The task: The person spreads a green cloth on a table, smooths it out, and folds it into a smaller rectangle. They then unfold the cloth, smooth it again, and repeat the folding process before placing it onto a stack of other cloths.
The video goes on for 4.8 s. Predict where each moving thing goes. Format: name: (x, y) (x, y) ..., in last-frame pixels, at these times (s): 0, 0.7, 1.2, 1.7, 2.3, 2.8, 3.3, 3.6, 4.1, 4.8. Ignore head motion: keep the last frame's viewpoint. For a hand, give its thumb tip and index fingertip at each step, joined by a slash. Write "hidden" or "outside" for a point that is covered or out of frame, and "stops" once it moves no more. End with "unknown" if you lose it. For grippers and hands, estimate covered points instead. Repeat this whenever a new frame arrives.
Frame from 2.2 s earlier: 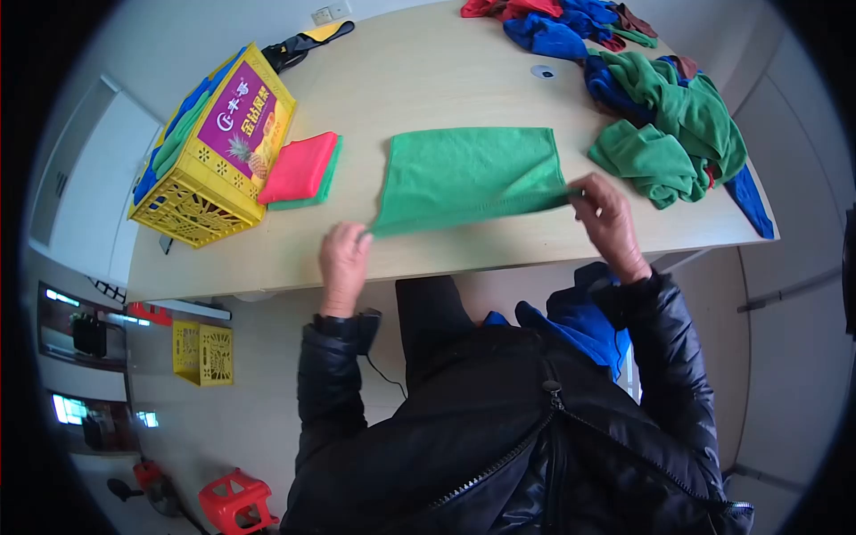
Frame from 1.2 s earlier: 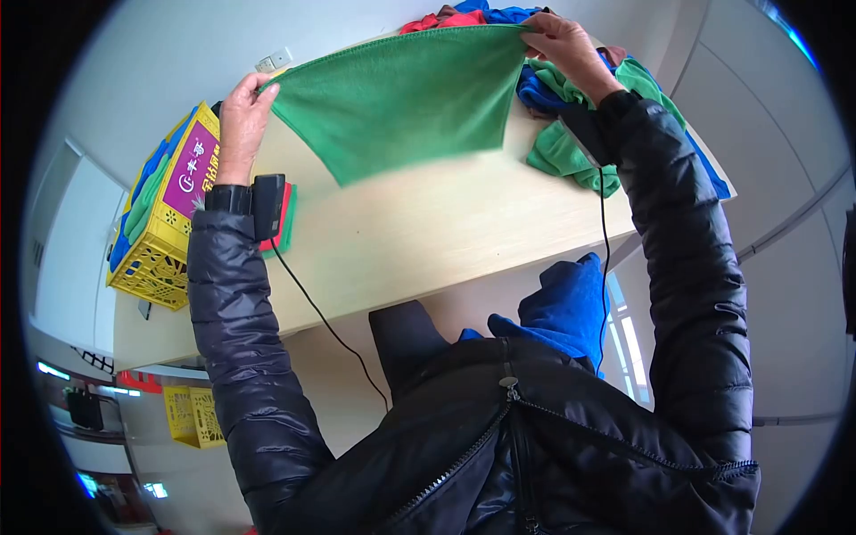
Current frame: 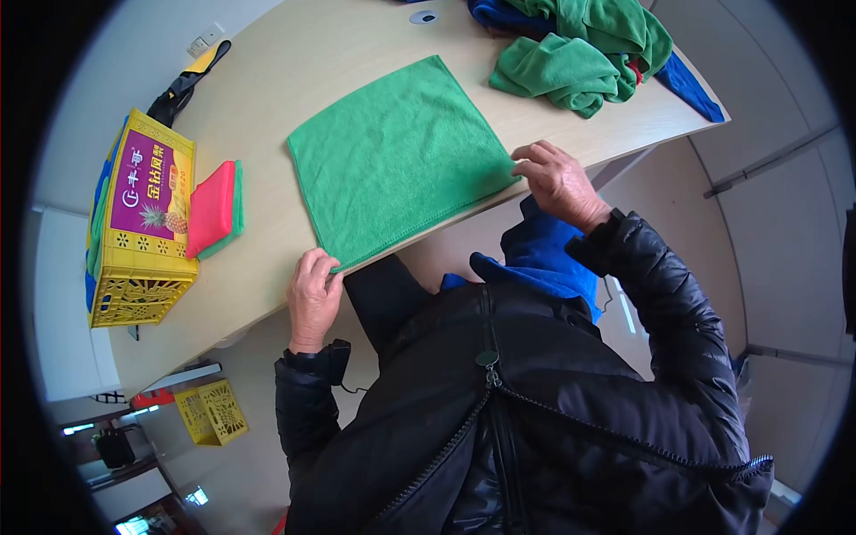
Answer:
green cloth: (395, 160) (396, 151) (405, 152) (416, 150) (416, 150) (433, 139) (411, 149) (408, 155) (395, 172) (392, 185)
left hand: (334, 274)/(332, 264) (361, 146)/(348, 115) (423, 119)/(412, 89) (458, 90)/(450, 64) (435, 115)/(429, 84) (399, 209)/(395, 172) (377, 234)/(361, 200) (366, 253)/(350, 218) (343, 283)/(344, 265) (297, 242)/(297, 236)
right hand: (525, 180)/(512, 169) (430, 200)/(430, 154) (435, 196)/(436, 153) (438, 193)/(439, 152) (440, 195)/(440, 153) (446, 201)/(451, 163) (437, 175)/(440, 141) (465, 166)/(469, 128) (493, 208)/(471, 172) (488, 149)/(488, 147)

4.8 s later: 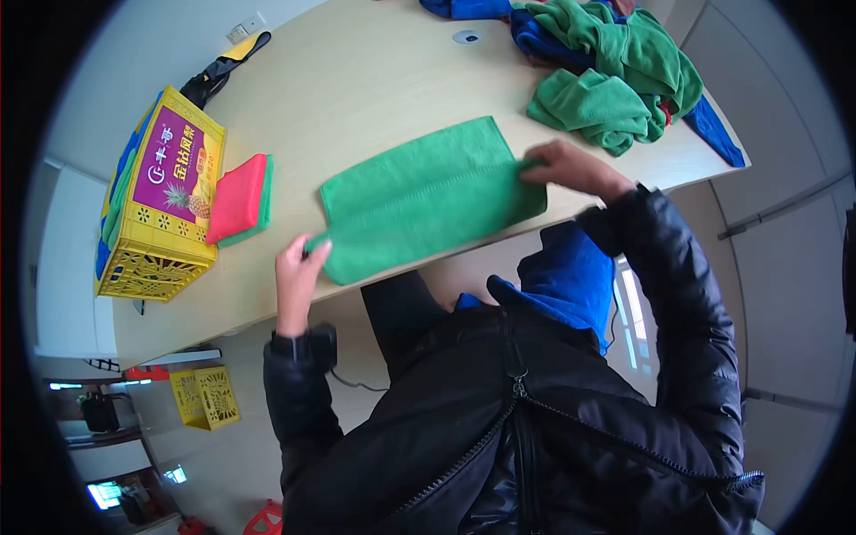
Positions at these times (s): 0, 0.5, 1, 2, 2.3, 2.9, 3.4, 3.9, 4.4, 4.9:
green cloth: (428, 203) (417, 187) (417, 189) (419, 198) (424, 198) (427, 196) (424, 196) (420, 196) (419, 197) (396, 208)
left hand: (326, 246)/(326, 240) (330, 196)/(330, 204) (335, 230)/(330, 243) (335, 243)/(327, 246) (363, 231)/(349, 213) (395, 223)/(376, 197) unknown
right hand: (522, 180)/(523, 177) (486, 137)/(492, 142) (503, 158)/(511, 159) (515, 167)/(525, 162) (468, 192)/(466, 165) (468, 199)/(464, 167) (487, 182)/(486, 152) (448, 196)/(448, 160) (459, 187)/(464, 151) (404, 222)/(403, 186)

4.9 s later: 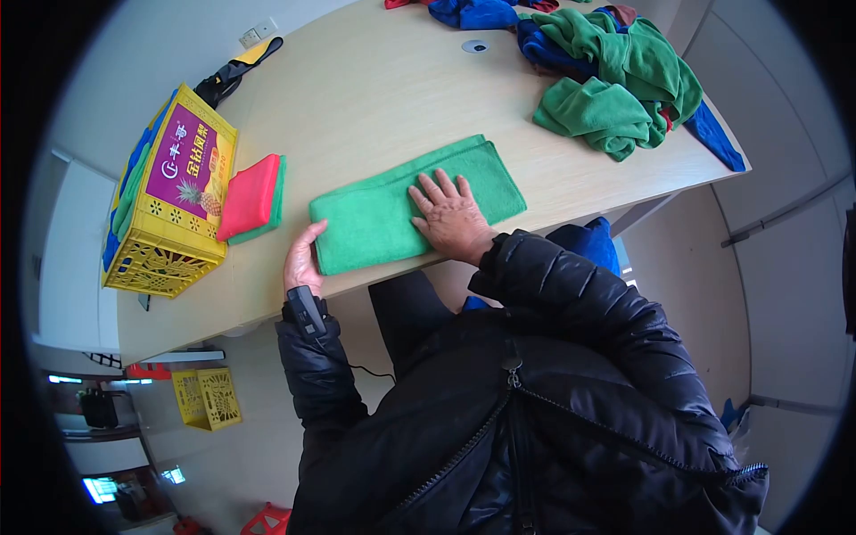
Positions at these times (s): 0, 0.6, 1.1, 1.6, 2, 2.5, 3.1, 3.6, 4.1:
green cloth: (408, 207) (461, 183) (477, 183) (467, 183) (451, 189) (451, 188) (450, 192) stops
left hand: (324, 221)/(333, 214) (471, 150)/(467, 152) (475, 158)/(469, 167) (451, 219)/(445, 186) (439, 234)/(433, 200) (439, 236)/(439, 207) (421, 247)/(437, 215) (406, 161)/(409, 156) (387, 166)/(381, 158)
right hand: (416, 220)/(415, 186) (454, 255)/(449, 226) (469, 273)/(455, 234) (464, 266)/(455, 238) (457, 196)/(461, 161) stops

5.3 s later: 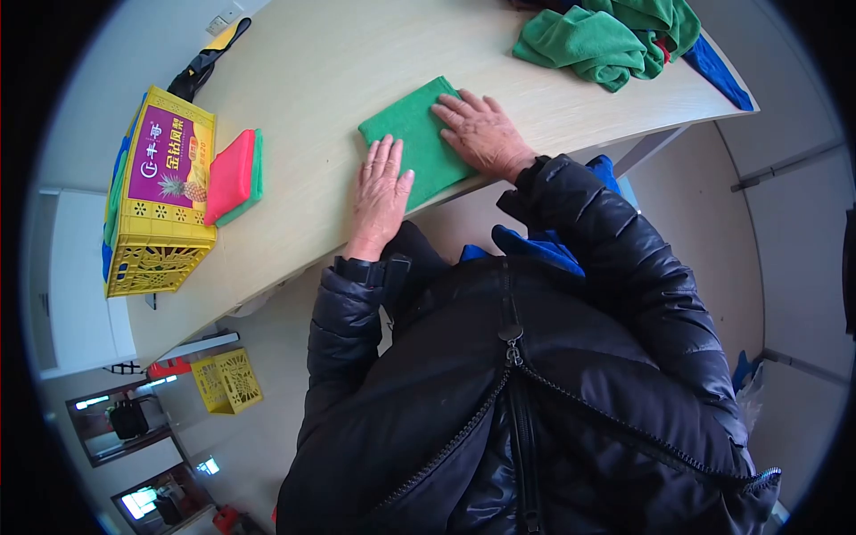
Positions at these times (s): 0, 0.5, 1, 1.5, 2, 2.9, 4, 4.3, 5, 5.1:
green cloth: (423, 142) (433, 126) (431, 132) (418, 136) (423, 137) (424, 132) (435, 134) (440, 137) (419, 134) (417, 136)
left hand: (410, 174)/(396, 142) (430, 202)/(411, 159) (423, 193)/(402, 152) (415, 168)/(394, 136) (414, 174)/(390, 141) (429, 201)/(424, 163) (435, 137)/(410, 106) unknown
right hand: (445, 133)/(439, 105) (405, 189)/(401, 146) (444, 159)/(446, 120) (417, 147)/(417, 110) (443, 136)/(446, 95) (431, 157)/(426, 130) (440, 139)/(444, 100) (444, 132)/(443, 96) (469, 163)/(477, 137) (461, 161)/(467, 134)

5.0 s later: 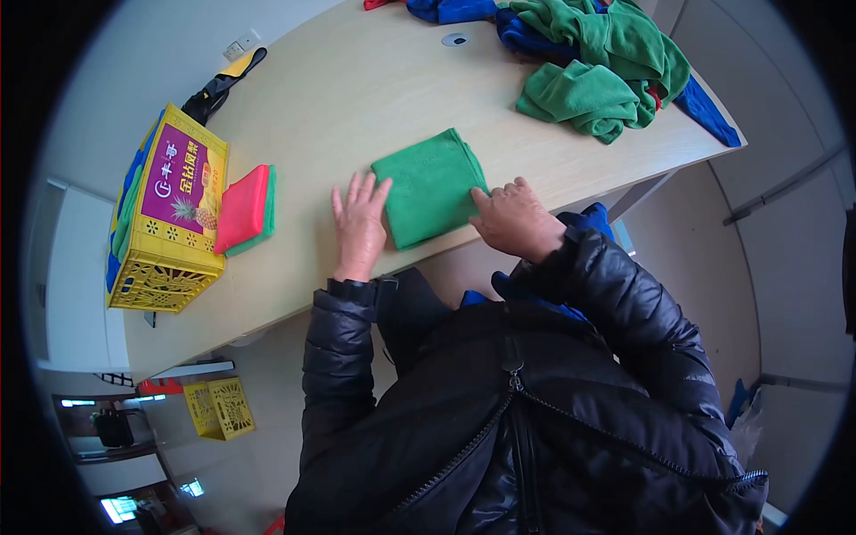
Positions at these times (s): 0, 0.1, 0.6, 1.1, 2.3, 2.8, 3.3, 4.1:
left hand: (376, 206)/(387, 180) (383, 201)/(387, 174) (416, 204)/(403, 175) (416, 243)/(395, 207) (401, 242)/(400, 216) (381, 249)/(382, 228) (421, 211)/(406, 184) (414, 201)/(398, 172)
right hand: (476, 216)/(483, 191) (468, 214)/(474, 188) (434, 200)/(433, 164) (436, 201)/(434, 165) (437, 200)/(435, 166) (437, 200)/(434, 166) (428, 207)/(423, 172) (432, 190)/(435, 153)

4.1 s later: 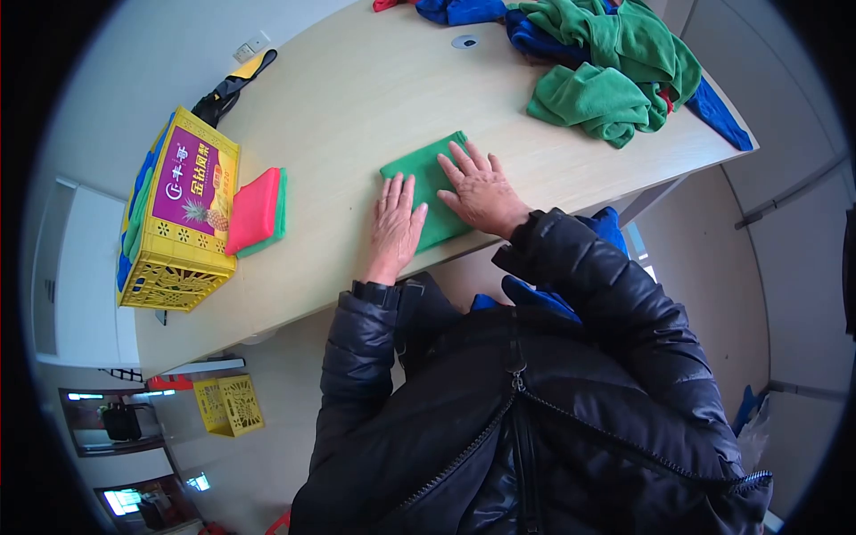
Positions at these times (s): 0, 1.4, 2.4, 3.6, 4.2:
green cloth: (433, 190) (221, 209) (240, 209) stops
green cloth: (590, 102) (590, 102) (590, 102) (470, 107) (395, 191)
left hand: (424, 206)/(408, 177) (203, 222)/(212, 215) (251, 242)/(262, 235) (381, 206)/(371, 197) (272, 176)/(270, 164)
right hand: (442, 196)/(445, 158) (467, 217)/(457, 191) (476, 211)/(472, 193) (455, 57)/(450, 42) (456, 112)/(458, 110)

